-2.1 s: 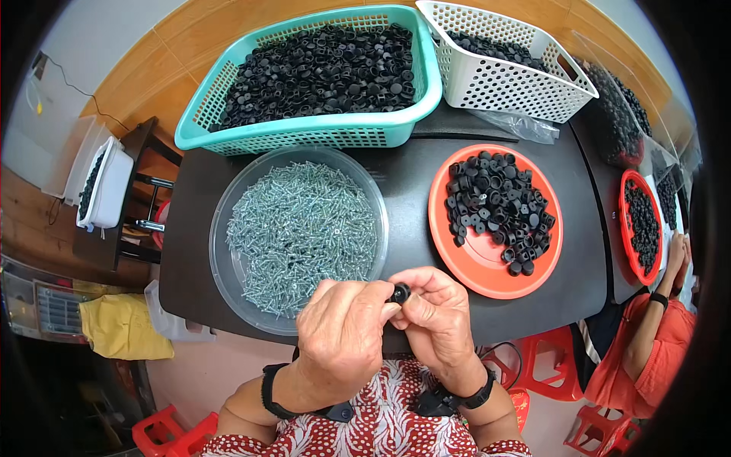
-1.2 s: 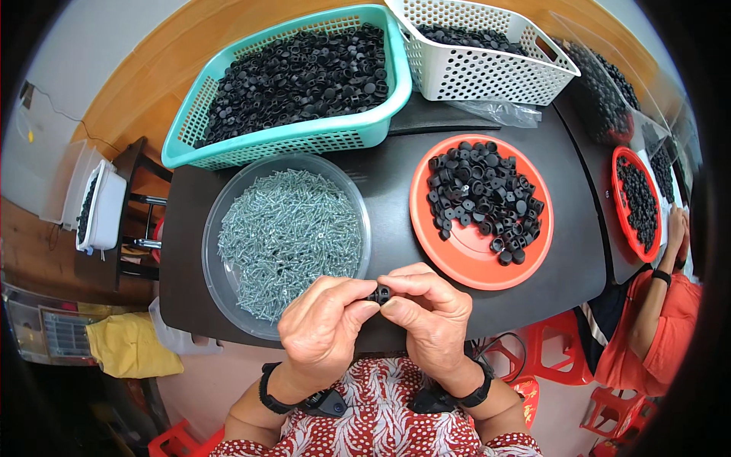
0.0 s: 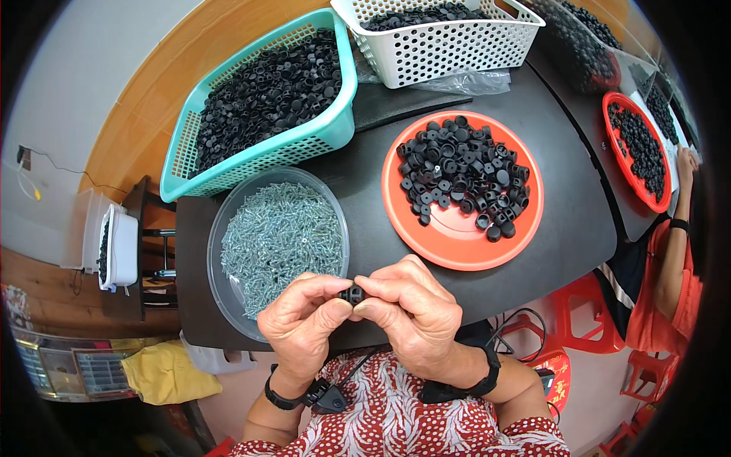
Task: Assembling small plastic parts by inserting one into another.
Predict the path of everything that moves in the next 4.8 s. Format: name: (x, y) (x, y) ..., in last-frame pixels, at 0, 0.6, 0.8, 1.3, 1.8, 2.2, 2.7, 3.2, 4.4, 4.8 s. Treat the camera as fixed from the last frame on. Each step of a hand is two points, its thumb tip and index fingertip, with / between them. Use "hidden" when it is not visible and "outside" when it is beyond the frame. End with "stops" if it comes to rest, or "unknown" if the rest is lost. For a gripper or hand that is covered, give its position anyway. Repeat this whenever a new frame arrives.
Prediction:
black plastic cap assembly: (354, 295) (360, 295) (359, 297) (362, 303) (361, 288) (367, 283) (369, 282) (372, 281) hidden hidden
left hand: (350, 302)/(342, 282) (353, 303)/(349, 281) (355, 305)/(349, 284) (356, 310)/(354, 293) (356, 297)/(346, 284) (354, 291)/(351, 281) (362, 295)/(359, 281) (368, 294)/(363, 278) (313, 289)/(313, 277) (273, 273)/(279, 275)
right hand: (359, 306)/(367, 284) (362, 306)/(369, 282) (362, 308)/(370, 283) (366, 312)/(372, 289) (366, 309)/(374, 272) (371, 293)/(381, 262) (375, 290)/(377, 260) (387, 293)/(380, 258) (482, 131)/(475, 117) (405, 258)/(395, 248)

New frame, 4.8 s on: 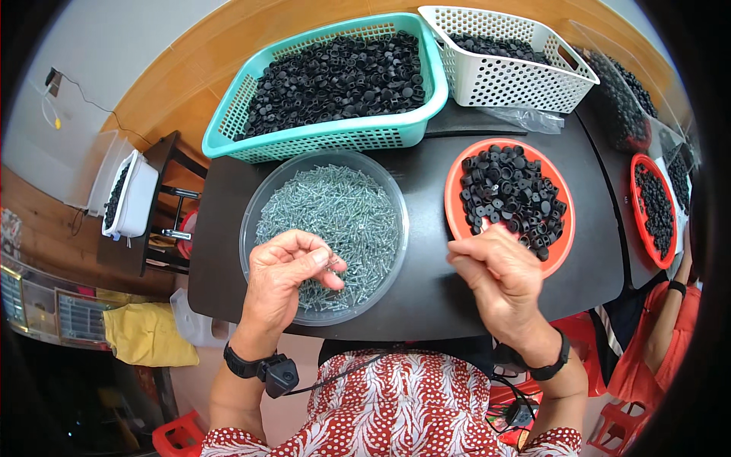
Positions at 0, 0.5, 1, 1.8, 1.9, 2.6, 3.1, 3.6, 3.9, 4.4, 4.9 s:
small silver screw: (330, 264) (337, 248) (333, 253) (343, 268) (342, 266) (339, 264) (335, 271) (339, 272) (339, 271) (344, 269) (347, 284)
left hand: (326, 251)/(330, 255) (327, 245)/(328, 245) (328, 255)/(327, 240) (338, 271)/(340, 257) (338, 266)/(339, 264) (333, 267)/(337, 263) (327, 262)/(341, 264) (331, 263)/(339, 277) (341, 281)/(340, 271) (337, 276)/(341, 270) (339, 282)/(341, 279)
right hand: (462, 260)/(460, 248) (362, 258)/(360, 246) (343, 256)/(344, 258) (355, 265)/(365, 266) (351, 269)/(360, 270) (350, 268)/(354, 271) (351, 272)/(360, 273) (345, 271)/(352, 271) (351, 270)/(360, 270) (351, 276)/(359, 275) (427, 272)/(430, 259)

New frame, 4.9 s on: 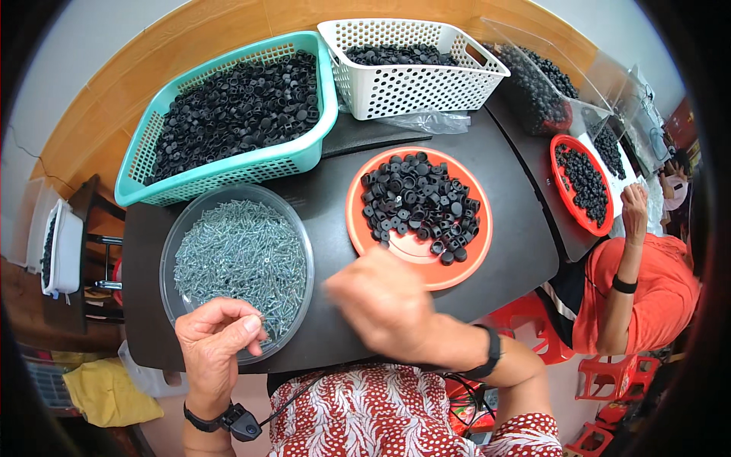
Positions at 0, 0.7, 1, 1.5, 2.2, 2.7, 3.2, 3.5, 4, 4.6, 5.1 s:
small silver screw: (263, 320) (286, 326) (293, 310) (289, 312) (294, 312) (304, 315) stops
small black plastic insert: hidden hidden (342, 294) (297, 311) (313, 307) (311, 312) (308, 316) (310, 315) (316, 310) (310, 311) (310, 313)
left hand: (254, 319)/(256, 316) (279, 326)/(280, 322) (286, 314)/(288, 306) (281, 315)/(284, 305) (286, 321)/(288, 311) (299, 322)/(292, 315) (293, 328)/(290, 323) (293, 328)/(294, 321) (305, 323)/(301, 311) (304, 320)/(296, 315) (305, 324)/(294, 316)
right hand: (339, 295)/(337, 282) (404, 245)/(409, 241) (353, 298)/(353, 287) (299, 330)/(298, 307) (320, 318)/(311, 290) (322, 318)/(310, 295) (316, 323)/(305, 306) (316, 322)/(304, 306) (322, 316)/(311, 300) (318, 315)/(307, 305) (316, 320)/(310, 305)

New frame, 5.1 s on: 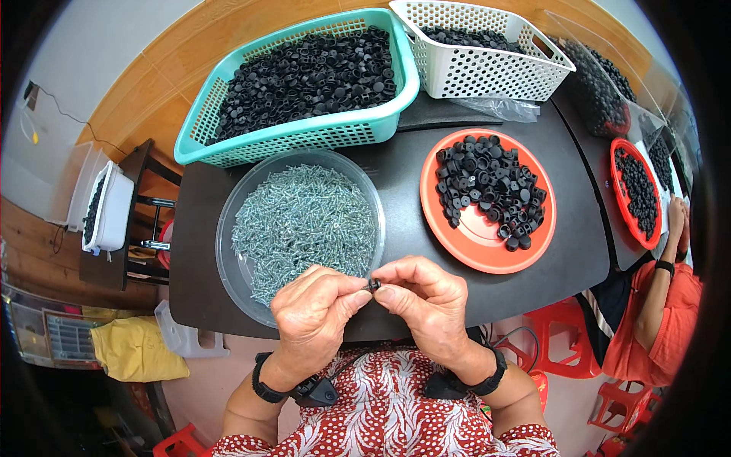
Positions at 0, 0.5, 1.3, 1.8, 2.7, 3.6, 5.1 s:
small silver screw: (369, 286) (423, 277) (505, 260) (517, 258) (517, 252) (444, 266) hidden
small black plastic insert: (375, 283) (373, 287) (513, 261) (524, 259) (524, 254) (454, 266) (395, 292)
round black plastic cap: hidden hidden hidden hidden hidden (426, 272) (378, 291)
left hand: (367, 295)/(358, 284) (369, 293)/(364, 289) (445, 234)/(456, 217) (476, 207)/(483, 187) (482, 213)/(479, 215) (418, 282)/(429, 245) (386, 308)/(371, 264)
right hand: (380, 291)/(376, 274) (381, 292)/(375, 280) (522, 267)/(517, 251) (536, 265)/(530, 249) (532, 259)/(529, 246) (453, 279)/(461, 259) (397, 300)/(410, 285)

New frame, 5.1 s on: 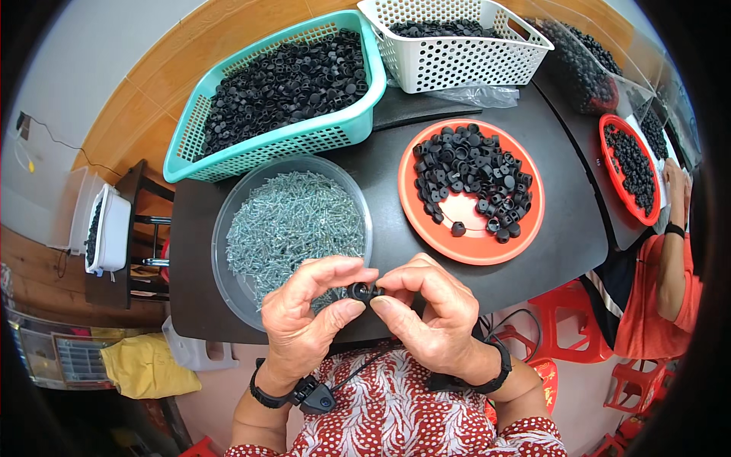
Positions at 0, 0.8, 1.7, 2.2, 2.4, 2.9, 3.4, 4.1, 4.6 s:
small black plastic insert: (376, 291) (371, 294) (368, 290) (372, 288) (370, 285) (365, 285) (359, 275) (361, 280) (364, 283)
round black plastic cap: (359, 291) (355, 292) (355, 290) (362, 289) (360, 286) (355, 283) (350, 275) (353, 279) (355, 283)
left hand: (368, 307)/(350, 265) (356, 311)/(349, 277) (358, 305)/(353, 275) (365, 302)/(357, 275) (363, 301)/(353, 274) (359, 298)/(349, 267) (351, 286)/(342, 260) (358, 293)/(345, 267) (358, 297)/(345, 268)
right hand: (379, 300)/(389, 284) (377, 301)/(386, 287) (379, 298)/(383, 283) (376, 297)/(382, 278) (376, 293)/(379, 275) (373, 292)/(375, 276) (367, 284)/(371, 268) (366, 290)/(372, 272) (364, 291)/(371, 272)

